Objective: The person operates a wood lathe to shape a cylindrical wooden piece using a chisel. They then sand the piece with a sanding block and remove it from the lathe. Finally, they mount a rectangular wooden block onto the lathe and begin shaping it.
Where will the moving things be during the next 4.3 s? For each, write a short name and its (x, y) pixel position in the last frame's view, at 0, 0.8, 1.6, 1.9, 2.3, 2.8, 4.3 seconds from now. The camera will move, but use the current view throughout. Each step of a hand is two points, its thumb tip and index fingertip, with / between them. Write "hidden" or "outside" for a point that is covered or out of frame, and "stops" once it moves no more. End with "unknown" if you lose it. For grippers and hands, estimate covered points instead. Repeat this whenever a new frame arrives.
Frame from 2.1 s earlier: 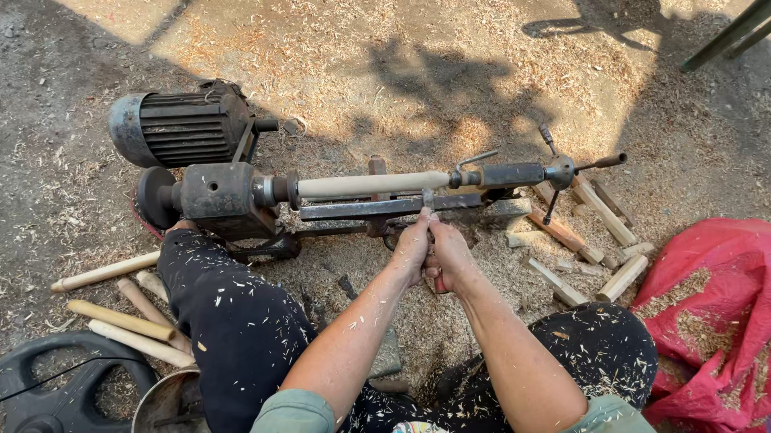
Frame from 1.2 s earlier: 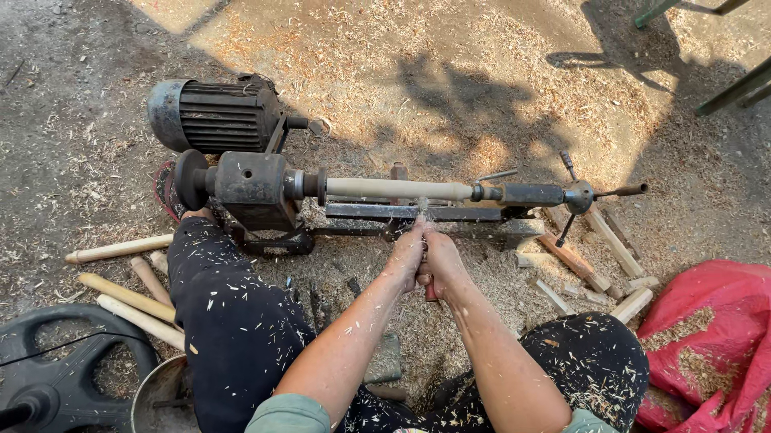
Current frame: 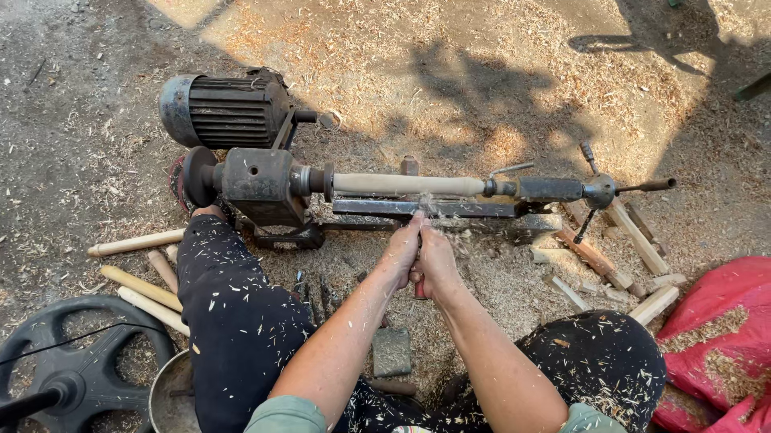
flat chisel with red handle: (422, 247) (444, 247) (437, 247) (428, 246) (411, 250) (388, 249) (353, 252)
left hand: (418, 213)/(429, 235) (440, 212)/(449, 238) (431, 213)/(440, 239) (420, 215)/(432, 238) (409, 221)/(416, 240) (381, 215)/(394, 242) (348, 215)/(362, 240)
right hand: (427, 223)/(415, 239) (448, 223)/(440, 239) (439, 224)/(432, 238) (429, 225)/(419, 240) (409, 222)/(398, 244) (387, 223)/(377, 240) (356, 225)/(345, 242)

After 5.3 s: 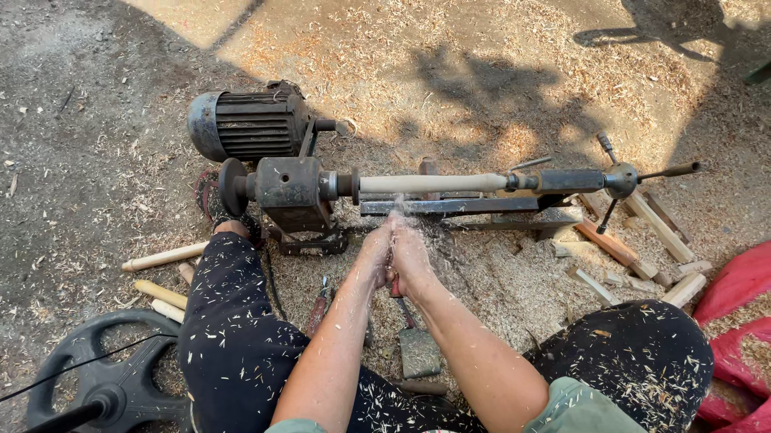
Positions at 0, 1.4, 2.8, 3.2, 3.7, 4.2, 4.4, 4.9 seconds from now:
flat chisel with red handle: (396, 247) (457, 245) (393, 288) (385, 317) stops
pointed skew chisel with red handle: (319, 307) hidden hidden hidden (367, 296) (397, 246) (396, 244) (395, 237)
left hand: (392, 214)/(403, 236) (455, 209)/(465, 231) (342, 235)/(331, 250) (315, 237)/(314, 248) (338, 257)/(332, 282) (390, 221)/(411, 230) (387, 220)/(411, 227) (385, 216)/(412, 228)
right hand: (399, 219)/(386, 239) (463, 219)/(453, 234) (409, 276)/(416, 284) (330, 318)/(339, 314) (380, 309)/(374, 283) (400, 237)/(399, 252) (399, 227)/(395, 247) (399, 222)/(391, 238)

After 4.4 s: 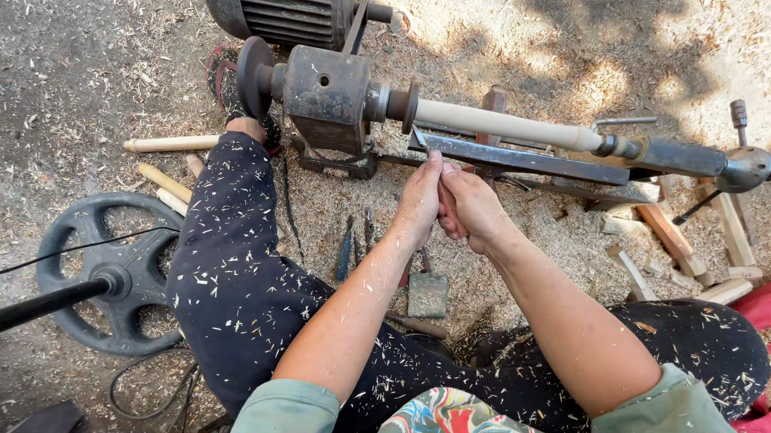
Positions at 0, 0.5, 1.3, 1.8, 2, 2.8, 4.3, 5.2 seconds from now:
wide chisel with dark brown handle: (425, 260) (425, 260) (425, 260) (425, 260) (425, 260) (433, 239) (415, 201) (411, 201)
left hand: (432, 155)/(456, 169) (431, 149)/(459, 171) (432, 144)/(452, 177) (433, 146)/(454, 181) (428, 171)/(441, 197) (400, 224)/(392, 233) (423, 153)/(440, 174) (414, 159)/(429, 174)
right hand: (446, 167)/(435, 190) (448, 161)/(433, 178) (448, 155)/(438, 181) (449, 159)/(440, 186) (437, 185)/(428, 211) (427, 245)/(431, 239) (422, 184)/(406, 198) (414, 189)/(404, 199)

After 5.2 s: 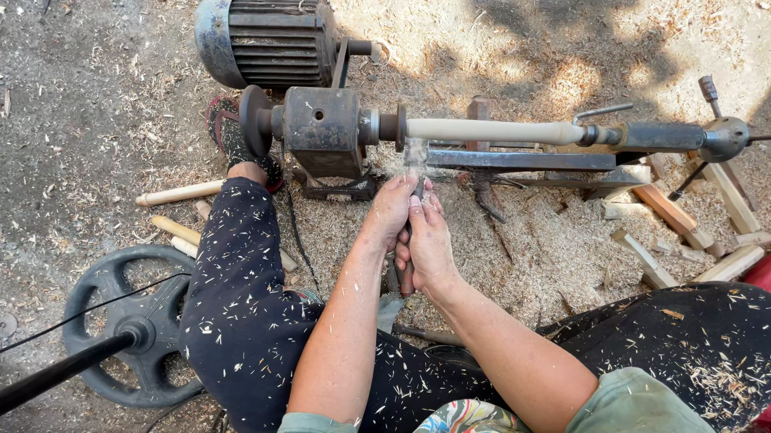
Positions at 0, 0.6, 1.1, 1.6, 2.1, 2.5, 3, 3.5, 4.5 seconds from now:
wide chisel with dark brown handle: (413, 214) (435, 211) (463, 217) (500, 215) (474, 273) stops
grey-green sandpaper pad: (389, 312) (389, 312) (389, 312) (383, 304) (380, 300) (401, 294) (490, 205) (453, 153) (455, 132)
metal lathe tool rest bar: (516, 161) (516, 161) (516, 161) (516, 161) (516, 161) (483, 183) (524, 207) stops
left hand: (410, 173)/(427, 185) (428, 170)/(442, 184) (456, 172)/(466, 189) (488, 211)/(483, 219) (386, 275)/(372, 263) (417, 283)/(411, 278) (457, 170)/(456, 168) (395, 150)/(426, 137) (398, 139)/(441, 118)
right hand: (414, 201)/(406, 213) (432, 202)/(437, 183) (460, 201)/(453, 200) (494, 228)/(489, 241) (490, 200)/(504, 194) (457, 222)/(466, 229) (547, 181)/(499, 207) (474, 154)/(459, 158) (470, 146)/(468, 150)

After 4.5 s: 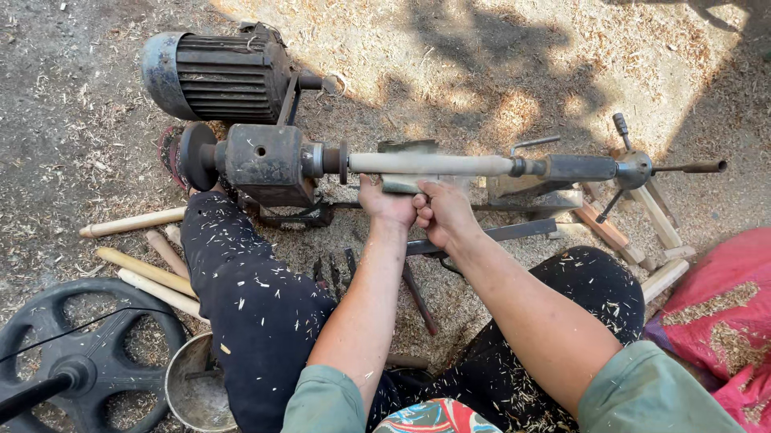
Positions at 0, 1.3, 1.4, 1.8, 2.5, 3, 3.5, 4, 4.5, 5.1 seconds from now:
grey-green sandpaper pad: (406, 168) (405, 188) (401, 187) (394, 169) (387, 162) (389, 164) (449, 174) (457, 180) (467, 176) (472, 176)
left hand: (356, 172)/(397, 153) (367, 180)/(348, 156) (381, 143)/(366, 124) (392, 148)/(388, 146) (392, 146)/(387, 143) (393, 148)/(389, 146) (449, 158)/(447, 154) (451, 158)/(455, 156) stops
right hand: (422, 181)/(421, 184) (412, 190)/(412, 191) (403, 191)/(405, 193) (398, 184)/(399, 187) (378, 175)/(370, 182) (377, 178)/(372, 189) (436, 186)/(432, 198) (442, 186)/(442, 199) (451, 183)/(450, 195) (452, 185)/(451, 197)

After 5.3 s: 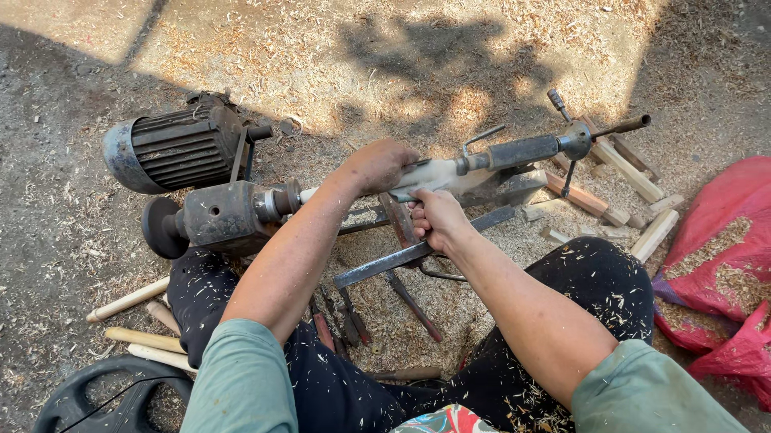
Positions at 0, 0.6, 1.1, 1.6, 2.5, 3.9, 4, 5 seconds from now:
grey-green sandpaper pad: (418, 183) (421, 185) (402, 191) (413, 188) (420, 187) (398, 190) (401, 189) (411, 185)
left hand: (409, 169)/(409, 167) (415, 162)/(419, 159) (392, 172)/(396, 172) (405, 175)/(402, 174) (412, 173)/(412, 174) (388, 173)/(393, 172) (391, 173)/(395, 171) (395, 173)/(402, 175)
right hand: (414, 191)/(415, 203) (420, 184)/(419, 197) (396, 197)/(397, 211) (409, 194)/(409, 205) (417, 193)/(419, 204) (392, 200)/(392, 213) (396, 199)/(396, 212) (409, 195)/(410, 207)

